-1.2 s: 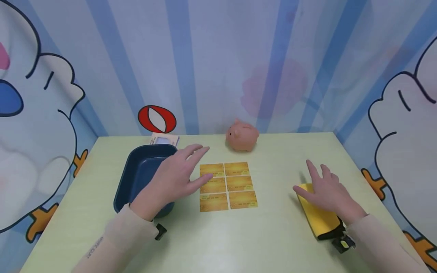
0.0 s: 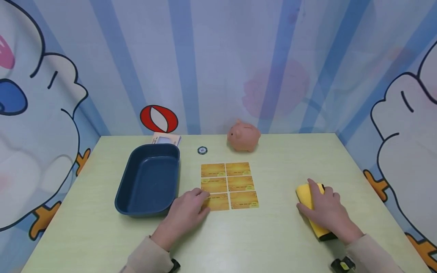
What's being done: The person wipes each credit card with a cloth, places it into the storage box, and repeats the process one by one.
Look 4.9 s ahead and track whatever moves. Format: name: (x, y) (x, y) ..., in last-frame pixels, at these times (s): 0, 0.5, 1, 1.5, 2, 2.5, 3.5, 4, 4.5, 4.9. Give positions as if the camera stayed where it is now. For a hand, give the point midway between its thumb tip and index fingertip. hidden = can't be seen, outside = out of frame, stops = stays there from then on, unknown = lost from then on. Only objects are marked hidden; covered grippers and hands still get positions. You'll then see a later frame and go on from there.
yellow cloth with black trim: (315, 210) (315, 210) (315, 210) (312, 209) (305, 205) (304, 205) (263, 182) (245, 182) (242, 179) (240, 179)
gold credit card: (215, 202) (215, 202) (216, 205) (216, 206) (216, 206) (215, 205) (233, 186) (234, 188) (233, 185) (232, 182)
left hand: (210, 197) (210, 198) (211, 196) (210, 200) (211, 200) (210, 196) (223, 181) (229, 179) (229, 175) (228, 174)
right hand: (297, 188) (298, 190) (298, 190) (295, 189) (287, 187) (285, 188) (250, 170) (235, 173) (232, 176) (229, 177)

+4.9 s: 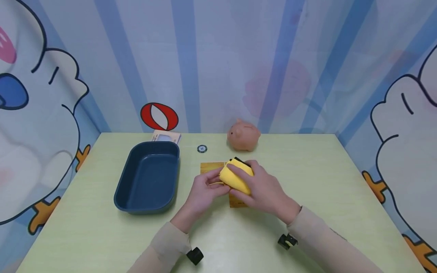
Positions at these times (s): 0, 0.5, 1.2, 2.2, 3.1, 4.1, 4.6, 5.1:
yellow cloth with black trim: (238, 177) (243, 176) (256, 173) (259, 168) (257, 167) (255, 167) (242, 170) (233, 174)
left hand: (227, 173) (223, 172) (219, 173) (218, 175) (219, 175) (221, 175) (219, 171) (223, 171)
right hand: (228, 176) (233, 175) (247, 170) (249, 164) (248, 164) (245, 164) (233, 168) (225, 173)

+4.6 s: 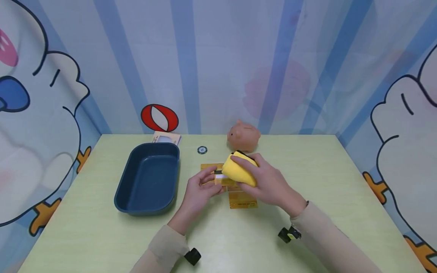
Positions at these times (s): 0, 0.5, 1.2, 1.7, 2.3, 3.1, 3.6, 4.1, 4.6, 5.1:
yellow cloth with black trim: (242, 171) (233, 175) (230, 176) (238, 173) (247, 172) (258, 170) (265, 171) (272, 171) stops
gold credit card: (229, 177) hidden hidden (226, 173) (225, 173) (206, 168) (175, 153) (157, 154) (161, 162) (160, 162)
left hand: (219, 172) (223, 172) (220, 170) (217, 168) (215, 168) (197, 162) (169, 150) (154, 150) (159, 156) (161, 159)
right hand: (233, 169) (225, 174) (222, 175) (229, 172) (238, 171) (247, 168) (254, 169) (261, 168) stops

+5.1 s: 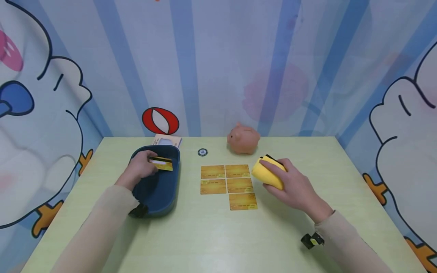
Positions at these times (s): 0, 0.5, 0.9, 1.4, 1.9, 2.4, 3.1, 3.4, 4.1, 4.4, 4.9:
left hand: (161, 161) (162, 161) (162, 160) (162, 160) (162, 157) (182, 147) (215, 172) (217, 177) (210, 178) stops

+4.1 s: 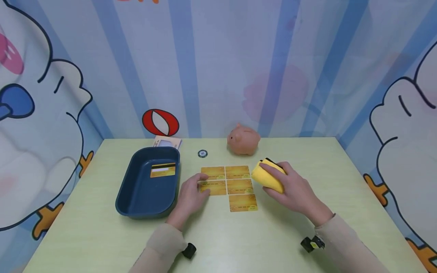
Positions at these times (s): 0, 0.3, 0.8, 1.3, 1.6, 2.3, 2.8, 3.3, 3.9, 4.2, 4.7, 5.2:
yellow cloth with black trim: (270, 177) (270, 177) (270, 178) (270, 178) (270, 178) (269, 178) (268, 177) (268, 178) (264, 176) (255, 175) (239, 178) (235, 178)
gold credit card: (213, 188) (213, 188) (214, 189) (214, 189) (214, 189) (214, 189) (213, 188) (212, 188) (213, 184) (221, 181) (228, 183) hidden
left hand: (210, 179) (209, 182) (208, 183) (208, 182) (208, 183) (210, 184) (209, 185) (208, 183) (209, 179) (213, 177) (223, 178) (227, 175)
right hand: (259, 174) (259, 175) (259, 175) (259, 175) (259, 175) (258, 175) (257, 175) (256, 175) (253, 173) (246, 173) (231, 177) (228, 179)

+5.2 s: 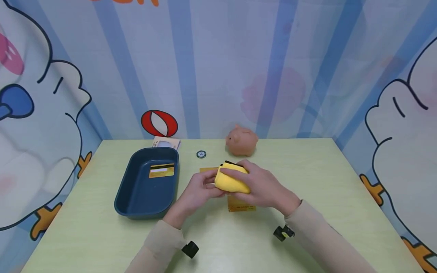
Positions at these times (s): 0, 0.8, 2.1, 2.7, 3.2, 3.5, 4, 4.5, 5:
yellow cloth with black trim: (234, 178) (230, 177) (244, 177) (252, 178) (256, 177) (255, 176) (255, 176) (252, 176) (247, 176)
left hand: (226, 175) (224, 171) (212, 169) (214, 173) (213, 172) (214, 175) stops
right hand: (226, 179) (222, 177) (236, 177) (242, 178) (246, 176) (246, 175) (245, 174) (243, 174) (237, 175)

